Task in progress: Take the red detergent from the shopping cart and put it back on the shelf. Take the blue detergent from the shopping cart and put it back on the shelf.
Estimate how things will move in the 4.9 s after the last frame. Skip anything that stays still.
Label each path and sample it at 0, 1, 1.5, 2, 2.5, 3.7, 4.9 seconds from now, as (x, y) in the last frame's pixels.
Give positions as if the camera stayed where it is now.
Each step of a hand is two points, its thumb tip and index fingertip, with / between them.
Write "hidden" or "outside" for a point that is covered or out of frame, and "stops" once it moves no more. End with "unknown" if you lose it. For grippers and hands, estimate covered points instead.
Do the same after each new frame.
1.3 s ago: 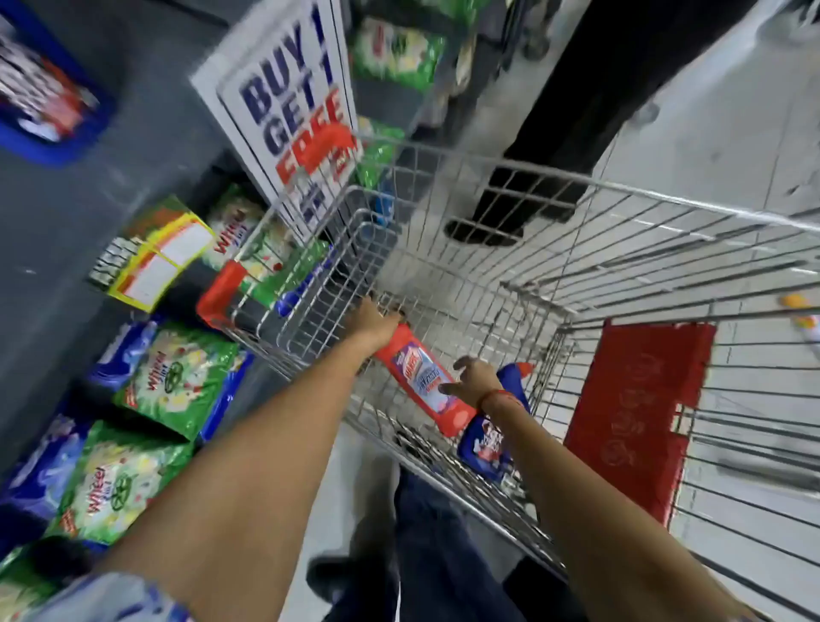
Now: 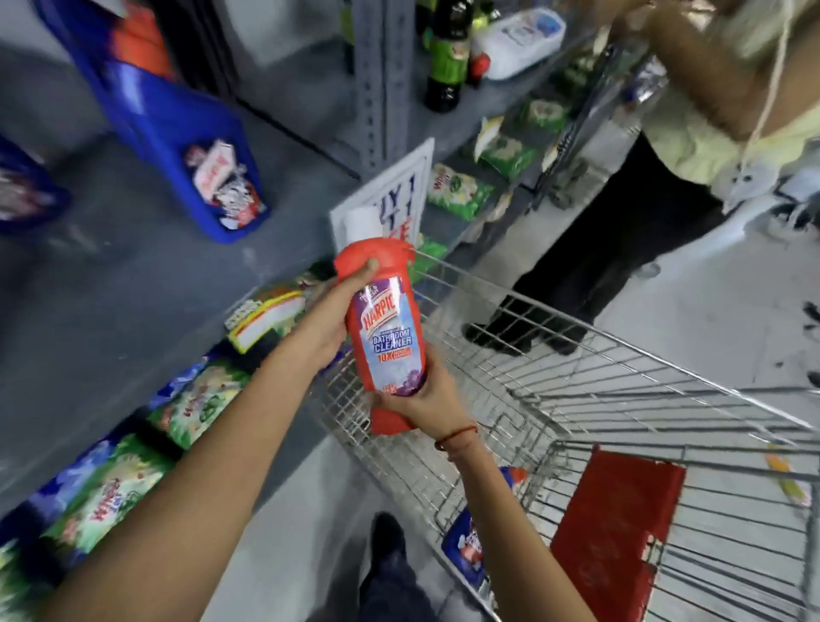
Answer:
red Harpic bottle with white cap: (386, 331) outside outside outside stops
blue Harpic bottle with orange cap: (471, 536) (471, 536) (471, 536) (471, 536) (471, 536) (483, 506) (432, 353)
right hand: (372, 400)/(401, 354) outside outside outside (256, 416)/(258, 410) (496, 516)/(493, 516) (445, 323)/(437, 332)

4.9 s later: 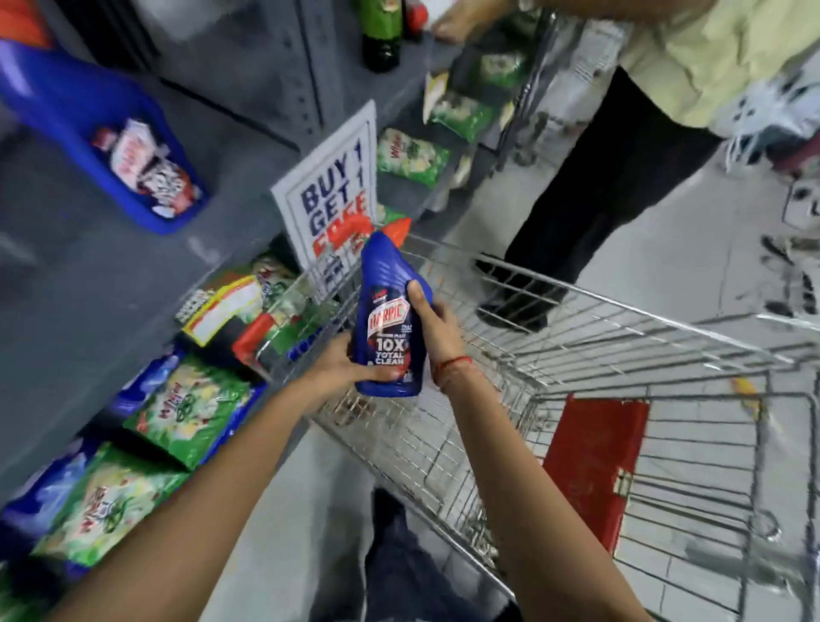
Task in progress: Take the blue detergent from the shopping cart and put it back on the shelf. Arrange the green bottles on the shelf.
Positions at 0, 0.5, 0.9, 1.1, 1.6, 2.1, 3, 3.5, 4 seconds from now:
blue Harpic bottle with orange cap: (389, 321) (22, 271) outside outside outside outside outside stops
blue Harpic bottle with orange cap: (109, 135) (109, 135) (109, 135) (109, 135) (125, 133) (136, 136) (116, 139) stops
left hand: (399, 376)/(389, 343) (179, 343)/(148, 302) (26, 316)/outside (34, 299)/outside (55, 318)/outside (64, 317)/(26, 298) (27, 364)/outside outside outside
right hand: (404, 291)/(398, 301) (120, 225)/(112, 228) outside outside (126, 220)/(149, 194) (122, 222)/(184, 149) (144, 260)/(194, 204) outside outside

